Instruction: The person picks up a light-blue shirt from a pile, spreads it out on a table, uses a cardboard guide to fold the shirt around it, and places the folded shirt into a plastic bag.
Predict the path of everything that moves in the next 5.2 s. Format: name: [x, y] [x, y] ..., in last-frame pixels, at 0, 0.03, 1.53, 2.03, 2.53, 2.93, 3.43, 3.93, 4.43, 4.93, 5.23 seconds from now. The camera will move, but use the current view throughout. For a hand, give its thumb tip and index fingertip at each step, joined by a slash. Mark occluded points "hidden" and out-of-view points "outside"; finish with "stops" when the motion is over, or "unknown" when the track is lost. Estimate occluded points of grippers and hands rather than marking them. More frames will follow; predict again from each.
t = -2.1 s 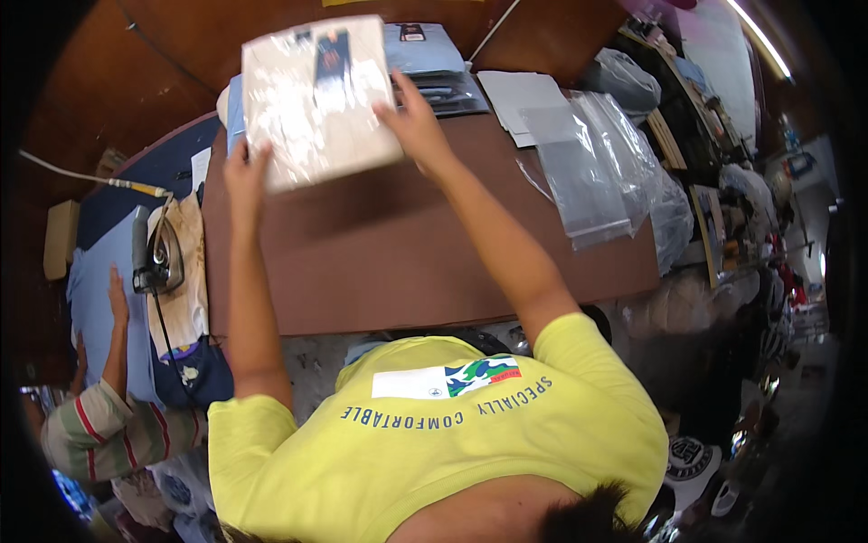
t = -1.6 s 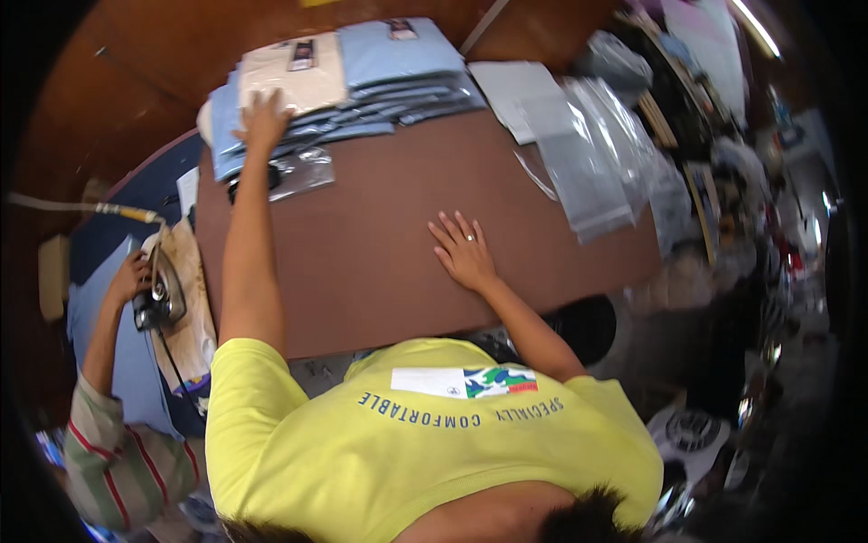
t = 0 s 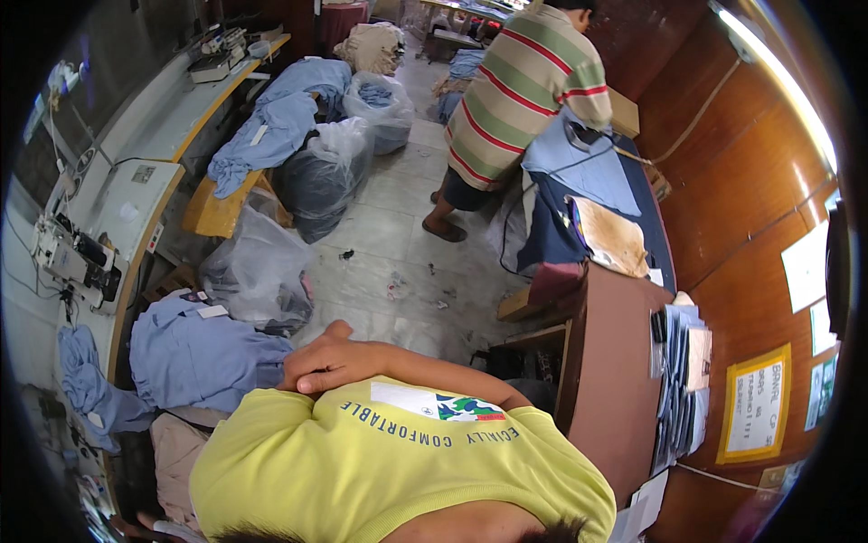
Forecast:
left hand: [309, 372]/[306, 366] [310, 365]/[307, 359] [360, 108]/[359, 110] [393, 99]/[391, 103] [415, 77]/[413, 81] [411, 64]/[410, 67] [407, 45]/[406, 49] [427, 22]/[426, 24] [462, 14]/[458, 15] [469, 15]/[465, 18] [461, 10]/[460, 12]
right hand: [303, 394]/[300, 397] [296, 380]/[296, 383] [350, 34]/[347, 40] [394, 14]/[390, 18] [428, 4]/[424, 9] outside outside outside [478, 25]/[477, 27] [509, 30]/[514, 34] [511, 29]/[512, 35]

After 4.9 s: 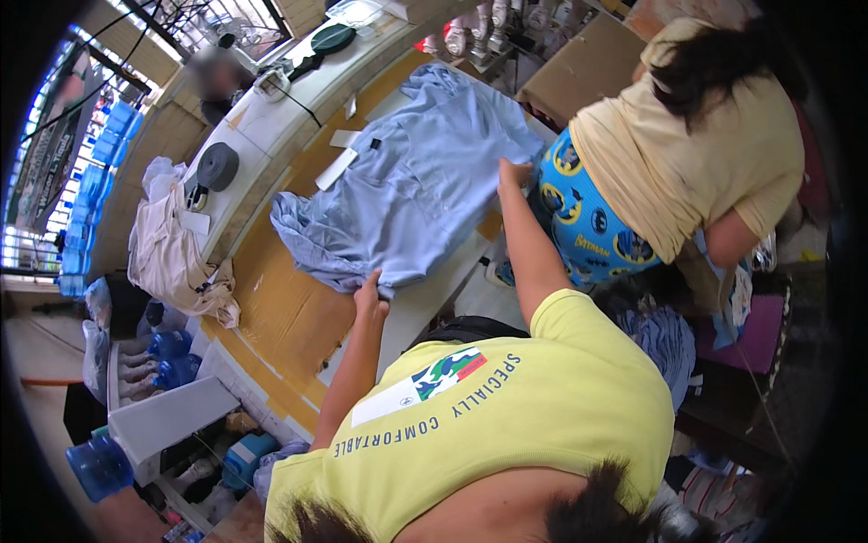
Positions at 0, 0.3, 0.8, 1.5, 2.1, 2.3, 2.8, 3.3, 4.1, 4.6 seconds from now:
stack of light-blue shirts: [414, 183] [401, 190] [373, 287] [518, 466] [591, 532] [607, 538] outside outside outside outside
left hand: [376, 267]/[369, 271] [348, 300]/[356, 298] [275, 362]/[287, 350] [420, 406]/[428, 378] [642, 477]/[640, 474] [660, 485]/[657, 484] [685, 509]/[682, 508] [691, 531]/[687, 533] outside [695, 532]/[694, 533]
right hand: [501, 161]/[527, 165] [484, 141]/[492, 143] [458, 232]/[452, 229] [593, 475]/[590, 464] outside outside outside outside outside outside

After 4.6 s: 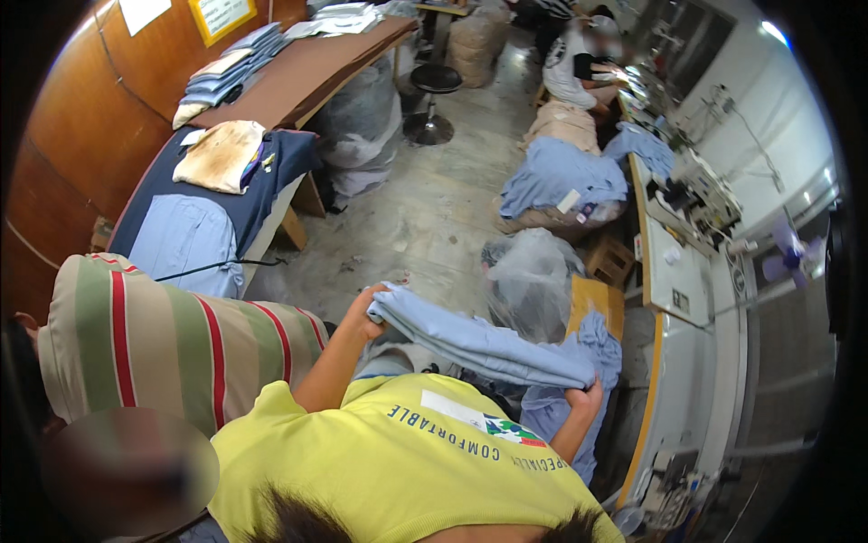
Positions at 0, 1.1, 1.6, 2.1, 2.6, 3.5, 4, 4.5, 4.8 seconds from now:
stack of light-blue shirts: [481, 343] [476, 99] [447, 45] [447, 45] [445, 43] [442, 46] [440, 30] [419, 13] [410, 6]
left hand: [388, 288]/[394, 289] [422, 76]/[421, 80] [408, 39]/[408, 42] [422, 46]/[421, 52] [435, 40]/[433, 44] [439, 41]/[439, 43] [431, 33]/[435, 33] [368, 13]/[365, 19] [344, 8]/[346, 9]
right hand: [594, 369]/[585, 358] [547, 107]/[540, 105] [492, 37]/[488, 38] [471, 34]/[468, 29] [450, 30]/[446, 31] [442, 28]/[437, 30] [438, 10]/[433, 13] outside outside

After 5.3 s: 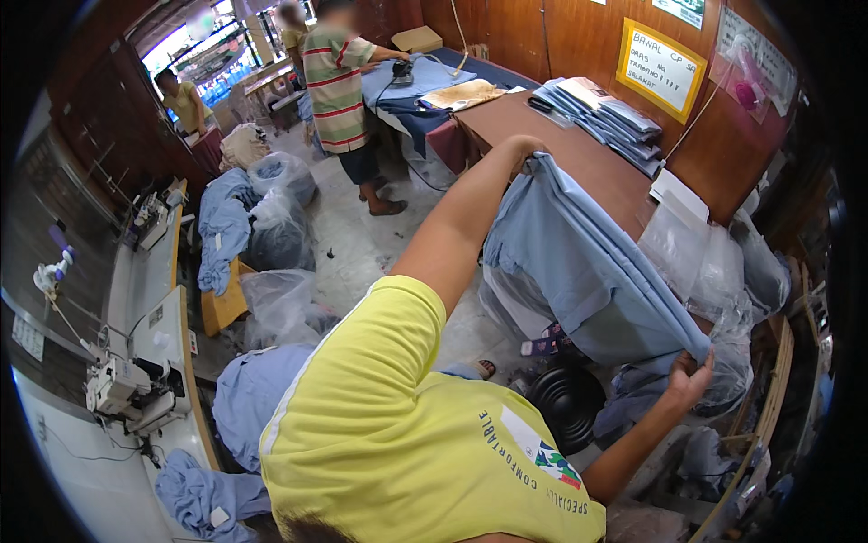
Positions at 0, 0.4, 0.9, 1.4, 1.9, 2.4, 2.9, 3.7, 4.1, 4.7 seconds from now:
stack of light-blue shirts: [594, 271] [591, 277] [584, 285] [581, 294] [574, 299] [586, 301] [597, 307] [524, 392] [599, 393] [547, 420]
left hand: [554, 164]/[557, 168] [537, 177]/[541, 183] [533, 188]/[533, 193] [528, 201]/[526, 204] [523, 209]/[521, 212] [530, 198]/[530, 205] [544, 208]/[547, 215] [477, 335]/[474, 339] [564, 315]/[562, 319] [514, 376]/[508, 374]
right hand: [714, 353]/[708, 346] [698, 353]/[693, 347] [692, 358]/[688, 352] [687, 361]/[683, 355] [684, 360]/[681, 355] [689, 369]/[688, 364] [693, 381]/[695, 373] [586, 462]/[596, 451] [649, 468]/[665, 464] [552, 491]/[550, 490]

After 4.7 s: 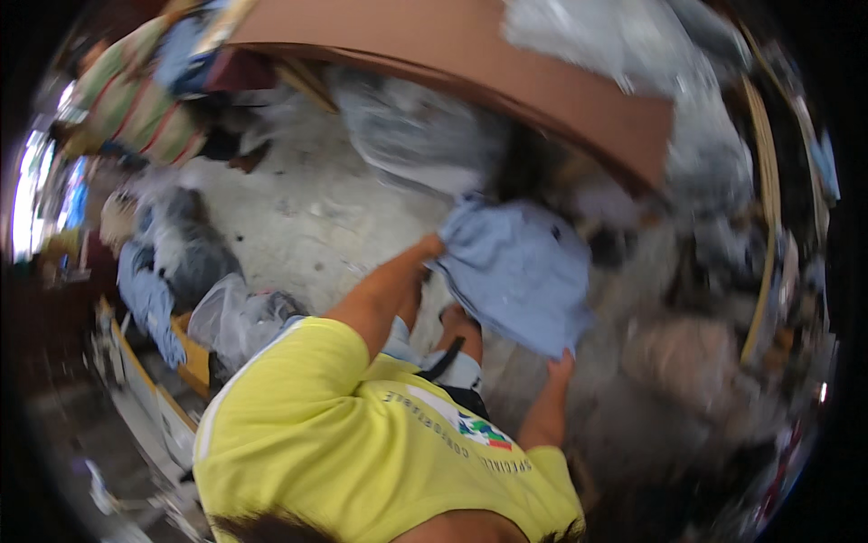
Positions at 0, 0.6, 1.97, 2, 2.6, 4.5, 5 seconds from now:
stack of light-blue shirts: [518, 274] [525, 267] [461, 149] stops
light-blue shirt with tag: hidden hidden [536, 241] [522, 230] [243, 79] hidden [360, 2]
left hand: [450, 252]/[444, 251] [456, 226]/[456, 228] [475, 182]/[480, 198] [474, 175]/[481, 197] [240, 118]/[257, 102] unknown
right hand: [568, 346]/[565, 342] [574, 341]/[574, 339] [441, 315]/[442, 310] [415, 331]/[414, 326] [253, 133]/[262, 86] unknown

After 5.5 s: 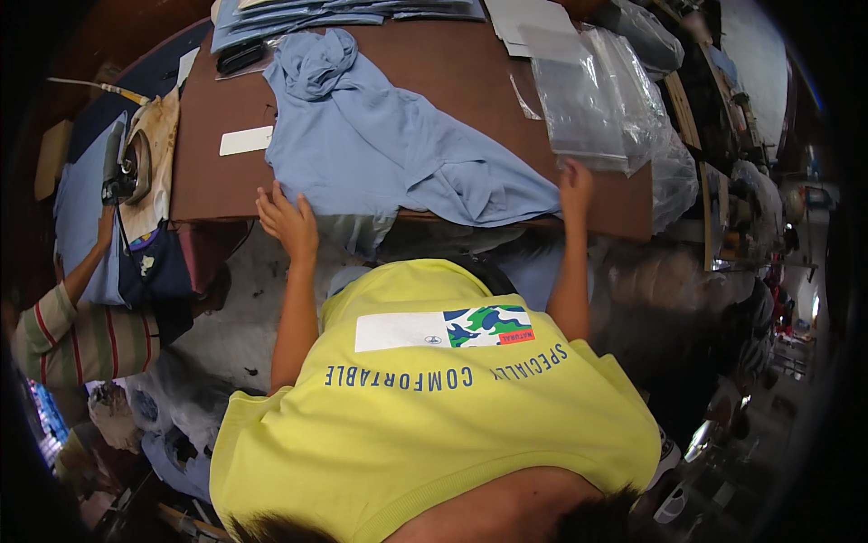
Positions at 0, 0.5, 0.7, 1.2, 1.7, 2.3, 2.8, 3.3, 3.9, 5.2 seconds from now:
light-blue shirt with tag: [393, 149] [377, 151] [402, 150] [412, 117] [416, 123] [423, 135] [423, 137] [417, 131] [423, 127] [423, 127]
left hand: [305, 192]/[280, 180] [261, 211]/[252, 195] [319, 115]/[310, 83] [159, 103]/[150, 90] [329, 58]/[311, 37] [310, 103]/[291, 83] [302, 176]/[285, 155] [305, 172]/[286, 153] [301, 107]/[283, 91] [267, 204]/[260, 192]
right hand: [561, 170]/[569, 160] [518, 128]/[517, 127] [549, 120]/[552, 114] [641, 152]/[640, 138] [531, 90]/[545, 73] [580, 189]/[581, 193] [556, 216]/[563, 210] [537, 166]/[551, 150] [510, 50]/[519, 41] [417, 150]/[420, 127]

